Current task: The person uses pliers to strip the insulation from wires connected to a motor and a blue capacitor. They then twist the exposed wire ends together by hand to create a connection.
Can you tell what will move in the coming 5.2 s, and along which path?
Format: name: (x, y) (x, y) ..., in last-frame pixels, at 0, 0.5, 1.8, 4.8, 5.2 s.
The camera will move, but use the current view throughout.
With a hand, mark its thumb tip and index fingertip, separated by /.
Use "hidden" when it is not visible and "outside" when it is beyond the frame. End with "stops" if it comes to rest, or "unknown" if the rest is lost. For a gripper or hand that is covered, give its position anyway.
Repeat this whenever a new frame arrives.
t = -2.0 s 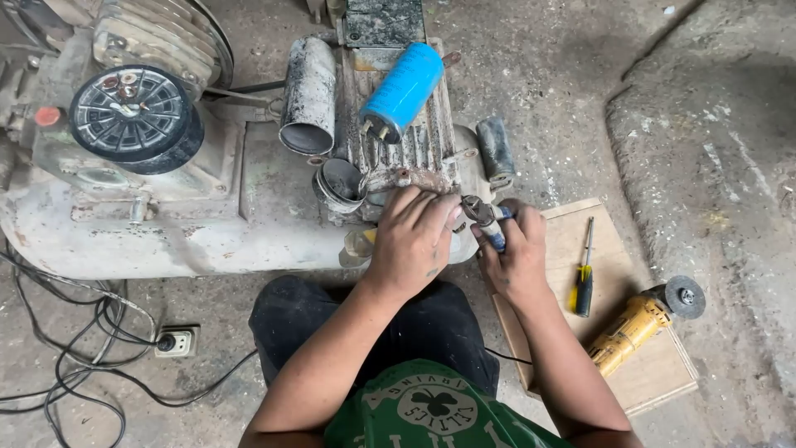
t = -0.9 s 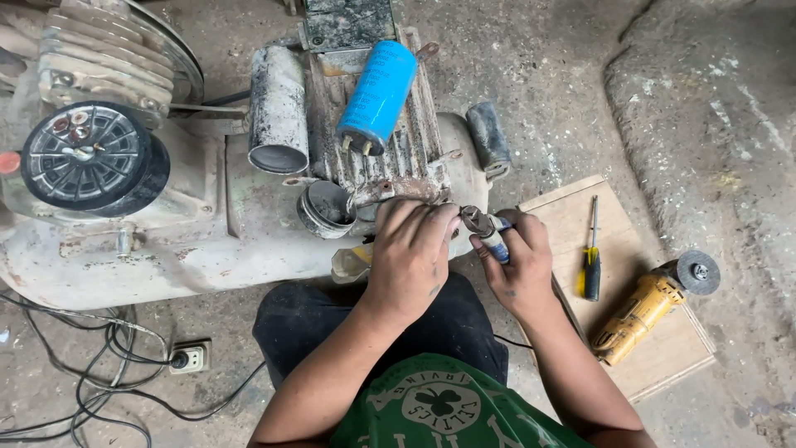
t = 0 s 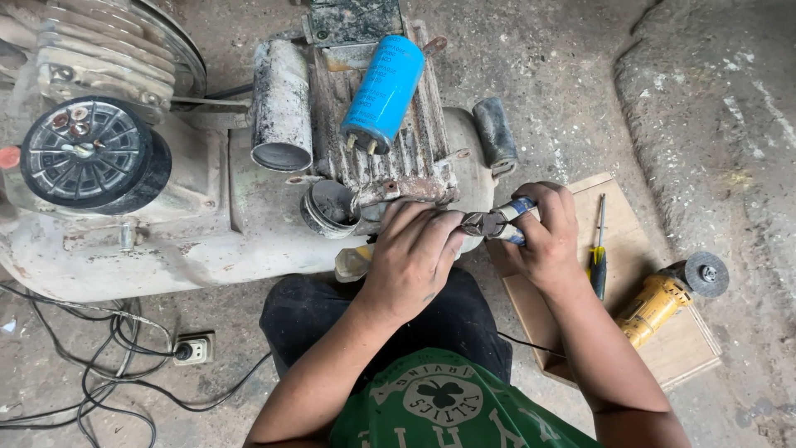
blue-handled cutting pliers: (502, 221) (511, 213) (585, 210) hidden (598, 242)
left hand: (461, 230)/(462, 217) (460, 228)/(463, 220) (485, 226)/(464, 229) (471, 243)/(463, 244) (482, 239)/(498, 226)
right hand: (495, 219)/(512, 218) (514, 219)/(512, 173) (568, 229)/(587, 228) (514, 195)/(534, 201) (600, 258)/(601, 261)

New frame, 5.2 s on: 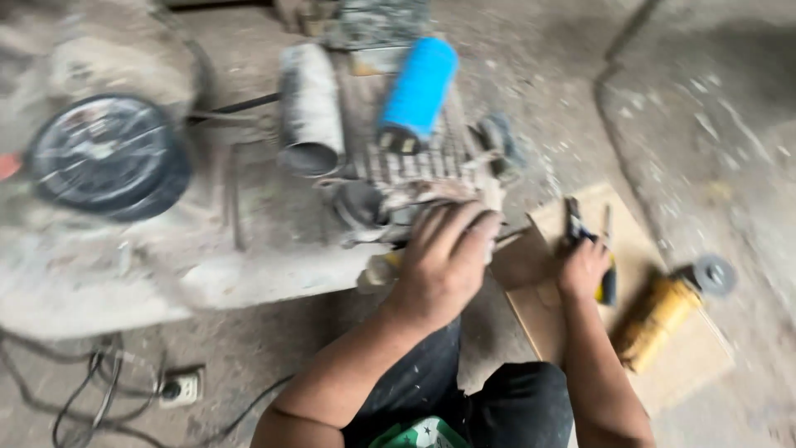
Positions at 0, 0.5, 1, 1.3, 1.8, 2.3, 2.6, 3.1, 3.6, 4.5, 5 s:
blue-handled cutting pliers: (576, 229) (520, 256) (508, 262) (506, 267) (505, 274) (501, 279) (515, 277) (541, 196) (521, 158) (570, 241) (566, 240)
thin black wires: hidden (492, 210) (487, 215) (488, 216) (489, 216) (492, 217) (494, 218) (481, 216) (476, 201) (478, 205) (494, 204)
left hand: (487, 231)/(502, 215) (483, 218)/(486, 209) (484, 221)/(487, 211) (484, 223)/(491, 214) (487, 227)/(492, 217) (488, 230)/(491, 220) (485, 230)/(491, 220) (475, 230)/(484, 229) (486, 224)/(489, 216) (484, 222)/(496, 220) (496, 218)/(505, 224)
right hand: (581, 244)/(581, 247) (494, 283)/(503, 277) (490, 284)/(500, 260) (492, 297)/(503, 270) (492, 298)/(508, 277) (487, 299)/(507, 289) (502, 297)/(521, 298) (491, 244)/(502, 222) (490, 211)/(500, 229) (584, 212)/(592, 215) (589, 207)/(596, 212)

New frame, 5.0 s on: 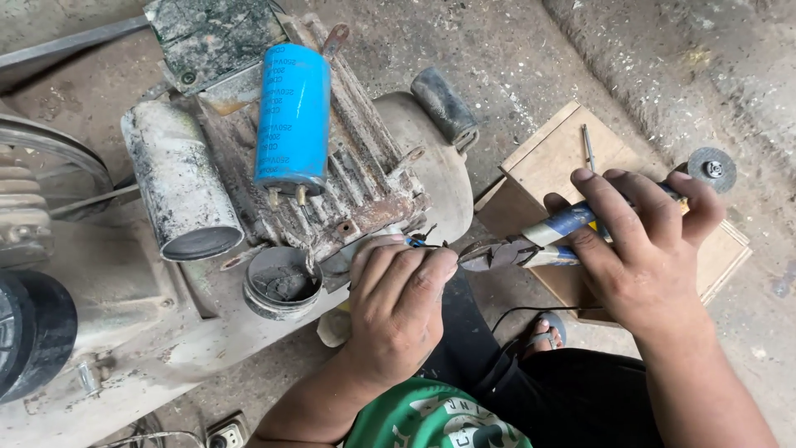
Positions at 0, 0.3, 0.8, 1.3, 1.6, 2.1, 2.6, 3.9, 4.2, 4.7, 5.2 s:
blue-handled cutting pliers: (541, 243) (540, 243) (533, 253) (516, 270) (499, 278) (531, 256) (524, 273) (512, 275) (560, 249) (521, 268) (533, 232)
left hand: (439, 263)/(455, 260) (448, 268)/(456, 259) (452, 271)/(455, 261) (491, 305)/(444, 275) (480, 285)/(432, 298) (470, 275)/(432, 298) (455, 269)/(449, 272) (480, 293)/(442, 296) (451, 290)/(455, 281) (450, 271)/(454, 266) (450, 257)/(450, 264)
right hand: (561, 198)/(568, 204) (559, 199)/(567, 203) (533, 252)/(562, 237) (512, 286)/(531, 271) (484, 298)/(509, 288) (500, 286)/(512, 289) (507, 284)/(505, 264) (497, 298)/(519, 277) (518, 283)/(513, 259) (468, 279)/(467, 265) (474, 265)/(482, 256)

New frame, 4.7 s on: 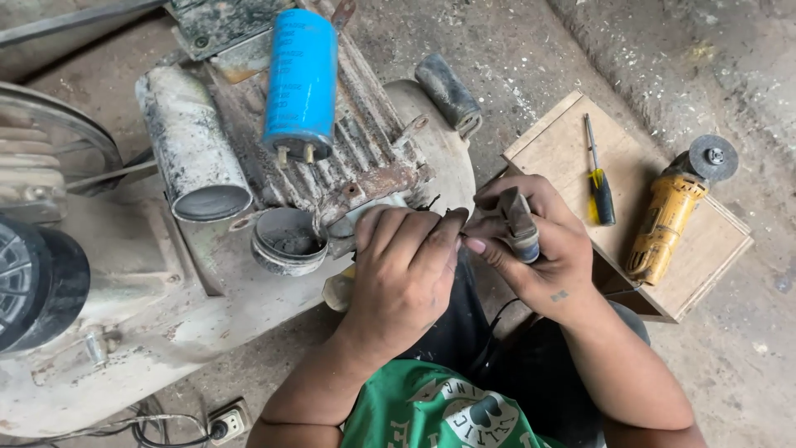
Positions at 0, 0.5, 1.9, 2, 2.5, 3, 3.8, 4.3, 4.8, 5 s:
blue-handled cutting pliers: (522, 231) (534, 198) (521, 195) (528, 210) (546, 251) (545, 241) (540, 245) (510, 264) (521, 243) (524, 244)
right hand: (470, 243)/(469, 229) (477, 231)/(484, 224) (472, 237)/(486, 224) (504, 231)/(524, 215) (584, 224)/(590, 246) (589, 218)/(591, 239) (582, 234)/(579, 244) (496, 283)/(519, 285) (513, 263)/(530, 247) (522, 259)/(542, 247)

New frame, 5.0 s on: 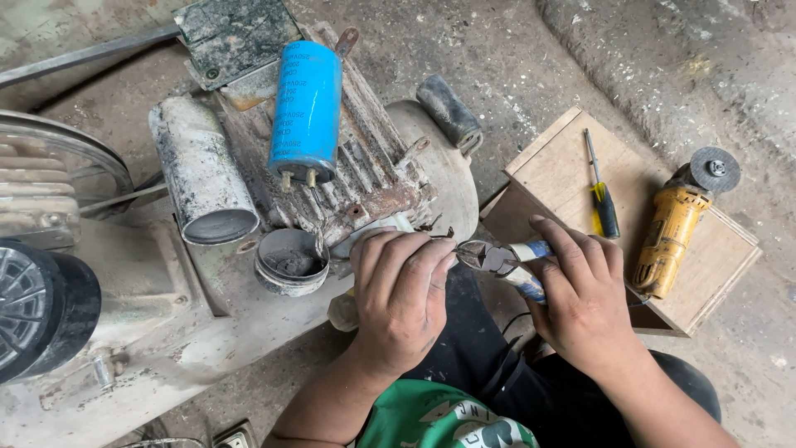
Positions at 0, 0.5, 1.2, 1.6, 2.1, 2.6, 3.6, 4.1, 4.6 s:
blue-handled cutting pliers: (521, 263) (526, 262) (515, 261) (508, 268) (533, 224) (495, 174) (544, 257) (540, 261) (515, 268)
thin black wires: (442, 234) (443, 234) (442, 235) (441, 235) (446, 234) (439, 231) (433, 219) (441, 220) (442, 220)
left hand: (449, 257)/(452, 242) (451, 256)/(455, 243) (448, 253)/(453, 243) (449, 257)/(451, 244) (450, 257)/(449, 243) (450, 253)/(450, 247) (455, 237)/(455, 229) (459, 241)/(458, 235) (471, 254)/(455, 234)
right hand: (519, 278)/(538, 266) (532, 277)/(548, 261) (501, 284)/(527, 261) (489, 287)/(519, 270) (490, 267)/(480, 251) (463, 230)/(466, 239) (598, 243)/(581, 250) (568, 248)/(567, 240) (501, 287)/(524, 273)

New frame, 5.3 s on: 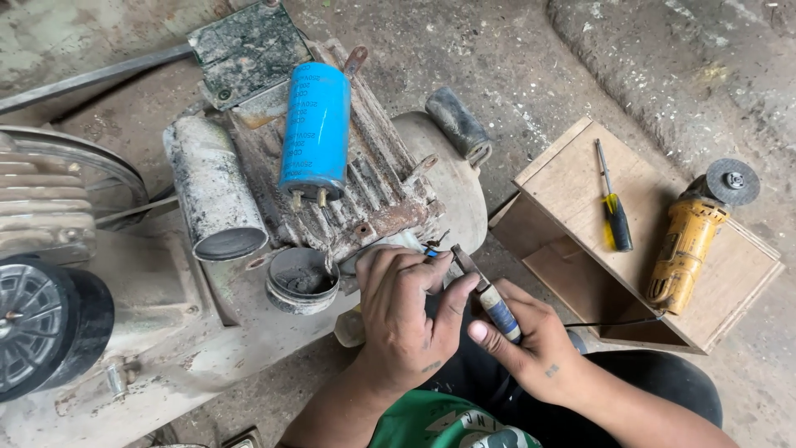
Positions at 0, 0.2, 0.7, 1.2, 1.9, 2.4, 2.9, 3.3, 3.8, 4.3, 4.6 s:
blue-handled cutting pliers: (490, 300) (487, 303) (545, 230) (525, 253) (534, 260) (516, 215) (555, 269) (564, 271) stops
thin black wires: (439, 248) (440, 251) (459, 262) (461, 257) (442, 267) (440, 265) (441, 265) stops
left hand: (475, 279)/(449, 265) (478, 278)/(448, 270) (477, 278)/(459, 271) (461, 279)/(460, 269) (456, 289)/(459, 279) (447, 285)/(449, 275) (449, 286)/(459, 283) (454, 283)/(466, 284) (456, 284)/(467, 288) (453, 286)/(465, 291) (447, 288)/(463, 290)
right hand: (473, 328)/(495, 337) (471, 337)/(492, 349) (512, 273)/(501, 258) (481, 285)/(478, 272) (475, 270)/(480, 272) (484, 261)/(487, 250) (568, 236)/(588, 242) (584, 225)/(605, 247) (625, 256)/(619, 268) (609, 245)/(616, 263) (609, 259)/(608, 260)

